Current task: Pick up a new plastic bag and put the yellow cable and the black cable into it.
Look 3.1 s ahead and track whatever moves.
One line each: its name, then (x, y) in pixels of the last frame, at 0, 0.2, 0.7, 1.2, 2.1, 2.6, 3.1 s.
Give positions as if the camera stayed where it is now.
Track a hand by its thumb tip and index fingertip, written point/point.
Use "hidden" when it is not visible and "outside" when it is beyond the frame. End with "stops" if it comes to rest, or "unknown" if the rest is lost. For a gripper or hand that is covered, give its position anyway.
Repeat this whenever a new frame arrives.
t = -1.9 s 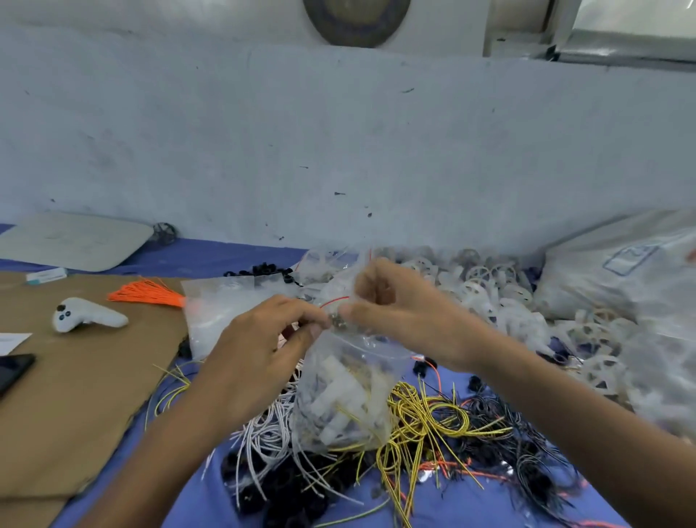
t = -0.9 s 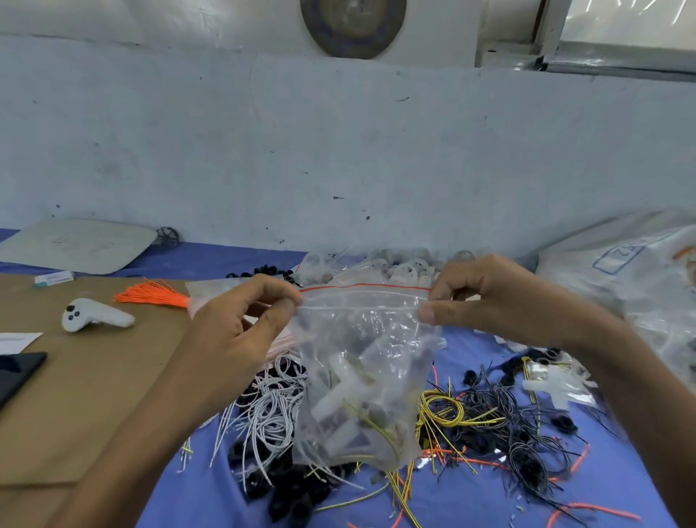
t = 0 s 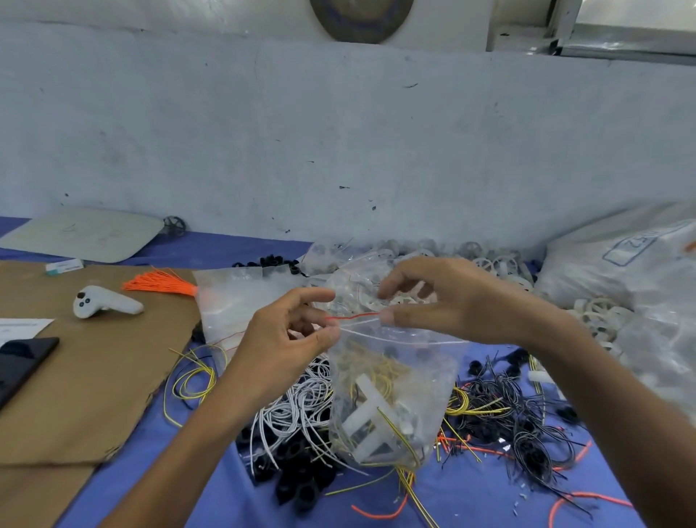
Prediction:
left hand: (337, 328)/(335, 294) (345, 328)/(335, 293) (336, 329)/(328, 302) (332, 328)/(325, 299) (343, 334)/(345, 334) (363, 334)/(364, 334) (379, 337)/(378, 332)
right hand: (382, 315)/(380, 299) (340, 329)/(341, 318) (340, 330)/(348, 328) (361, 330)/(366, 327) (374, 331)/(378, 333) (383, 330)/(388, 334) (391, 334)/(394, 336)

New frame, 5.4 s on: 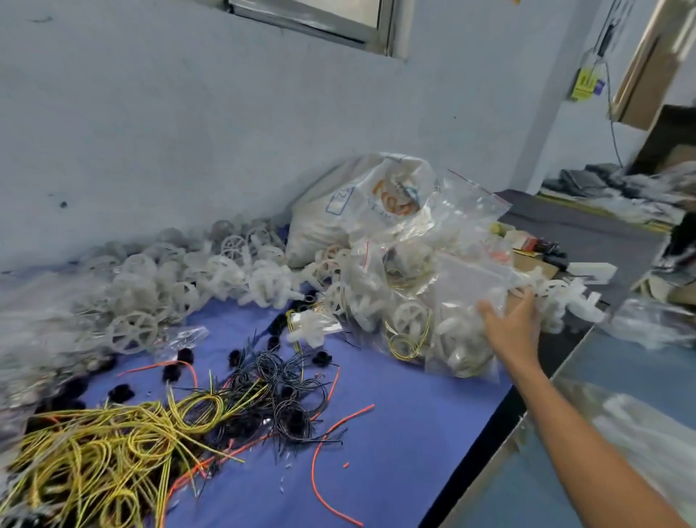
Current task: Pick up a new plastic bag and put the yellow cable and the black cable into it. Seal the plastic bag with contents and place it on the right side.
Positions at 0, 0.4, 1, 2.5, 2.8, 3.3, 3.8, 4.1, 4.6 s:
clear zip bag with red seal: hidden hidden hidden outside outside (38, 485) outside outside outside
coiled yellow cable: hidden hidden hidden hidden hidden hidden hidden (188, 413) (198, 350)

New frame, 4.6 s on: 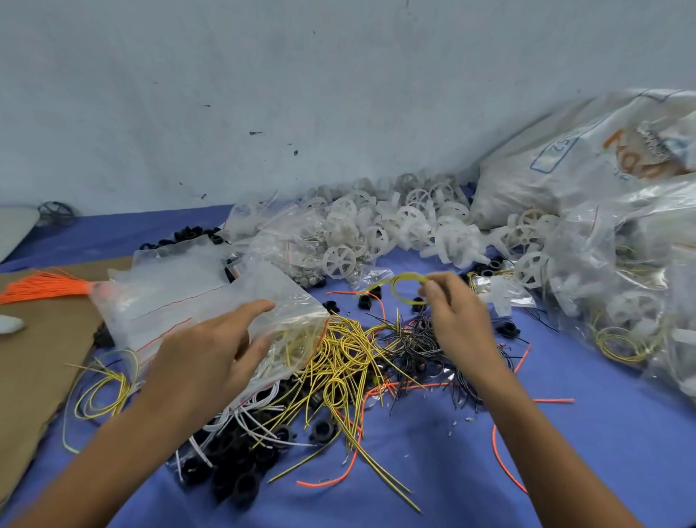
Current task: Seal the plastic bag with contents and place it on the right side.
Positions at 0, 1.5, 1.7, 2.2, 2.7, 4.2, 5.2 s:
clear zip bag with red seal: (272, 327) (279, 332) (280, 333) (299, 340) (303, 341) (259, 380) (259, 328)
coiled yellow cable: (405, 288) (275, 323) (282, 326) (302, 335) (306, 333) (219, 357) hidden
coiled black cable: hidden hidden hidden (431, 344) (457, 299) (252, 368) hidden
left hand: (277, 332)/(276, 306) (277, 360)/(299, 329) (281, 337)/(294, 307) (291, 327)/(304, 301) (296, 317)/(310, 296) (245, 428)/(230, 423) (208, 341)/(202, 320)
right hand: (429, 283)/(419, 286) (272, 326)/(258, 323) (307, 354)/(286, 340) (426, 346)/(425, 339) (453, 281)/(440, 278) (274, 416)/(275, 390) (247, 346)/(236, 347)

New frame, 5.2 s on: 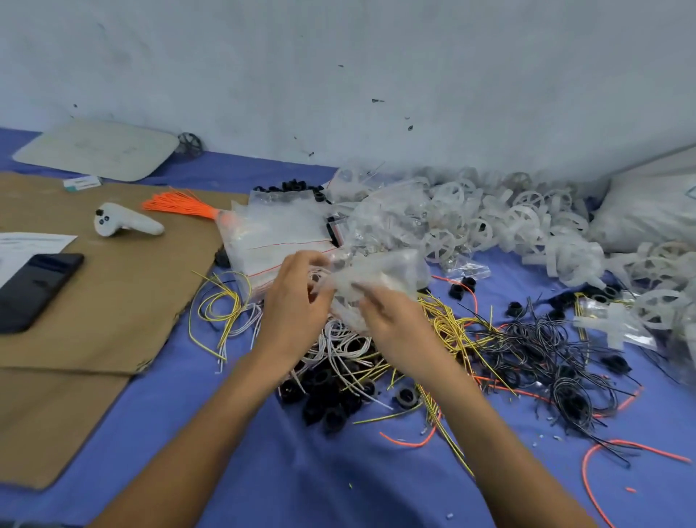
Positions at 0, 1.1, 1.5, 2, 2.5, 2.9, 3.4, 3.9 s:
clear zip bag with red seal: (375, 285) (389, 288) (397, 289) (405, 299) (407, 304) (406, 294) (416, 310) (417, 302)
coiled yellow cable: hidden (395, 309) (402, 310) (413, 313) (416, 315) stops
coiled white cable: (343, 348) (354, 386) (413, 414) (426, 362) (395, 289) hidden hidden hidden
black plastic ring: (407, 397) (407, 397) (407, 397) (407, 397) (407, 397) (407, 397) (412, 396) (430, 342)
left hand: (326, 284)/(331, 264) (355, 276)/(343, 273) (355, 290)/(369, 277) (369, 320)/(390, 269) (378, 351)/(407, 291) (375, 334)/(393, 273) (383, 339)/(401, 276) (385, 324)/(404, 257)
right hand: (361, 299)/(349, 297) (389, 381)/(384, 384) (419, 432)/(413, 393) (443, 364)/(441, 337) (389, 305)/(383, 292) (391, 306)/(377, 289) (414, 396)/(408, 397) (432, 359)/(429, 352)

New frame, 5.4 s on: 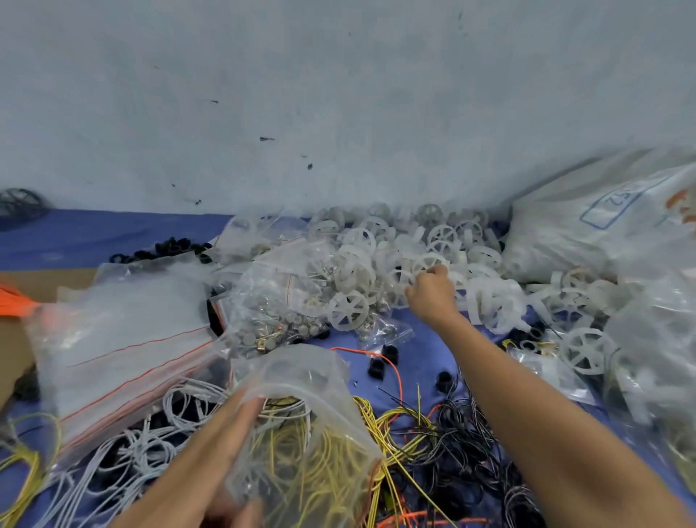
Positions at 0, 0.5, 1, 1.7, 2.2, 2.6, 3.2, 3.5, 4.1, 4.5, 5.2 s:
clear zip bag with red seal: hidden (314, 477) (312, 488) (309, 485) (314, 468) (307, 465) (300, 489) (300, 482) (307, 467) (315, 426) (264, 450)
coiled yellow cable: hidden (323, 505) hidden hidden hidden hidden (325, 507) (318, 506) (325, 524) hidden hidden
white plastic spoked wheel: (431, 270) (502, 320) (376, 461) (401, 521) (317, 467) (300, 454) (278, 467) (274, 458) (281, 481) (272, 477) (258, 470)
small clear hardware packet: (383, 331) (383, 331) (383, 331) (383, 331) (383, 331) (383, 331) (374, 329) (378, 322) (438, 334) (307, 406) hidden
right hand: (413, 289)/(419, 299) (525, 318)/(502, 323) (408, 475)/(352, 449) (421, 488)/(388, 491) (313, 515)/(333, 454) (292, 481)/(307, 404) (374, 327)/(383, 330) (381, 325)/(383, 323) (476, 379)/(468, 381) (308, 475)/(297, 453) outside/(329, 463)

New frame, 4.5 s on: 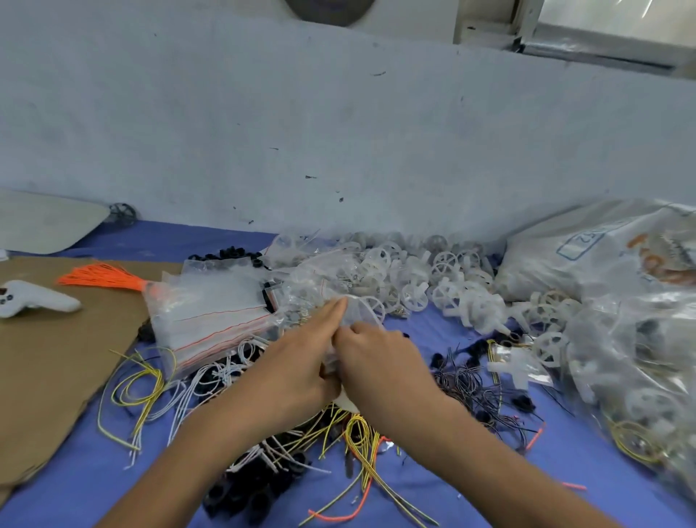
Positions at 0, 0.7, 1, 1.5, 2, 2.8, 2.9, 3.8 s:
clear zip bag with red seal: (353, 332) (324, 345) (328, 343) (341, 355) (338, 367) (336, 356) (335, 356) (333, 370)
coiled yellow cable: hidden hidden hidden (363, 379) (356, 381) (347, 369) (345, 369) (351, 380)
white plastic spoked wheel: (330, 353) (321, 355) (324, 350) (336, 394) (326, 398) (332, 392) (329, 394) (327, 406)
left hand: (333, 374)/(344, 289) (289, 347)/(306, 321) (306, 360)/(300, 314) (285, 307)/(289, 302) (276, 309)/(288, 300) (287, 284)/(298, 275) (286, 286)/(294, 268) (283, 296)/(283, 279)
right hand: (348, 359)/(342, 349) (347, 397)/(358, 361) (379, 323)/(387, 333) (395, 300)/(409, 307) (392, 306)/(399, 312) (379, 283)/(392, 295) (375, 281)/(388, 292) (299, 298)/(307, 301)

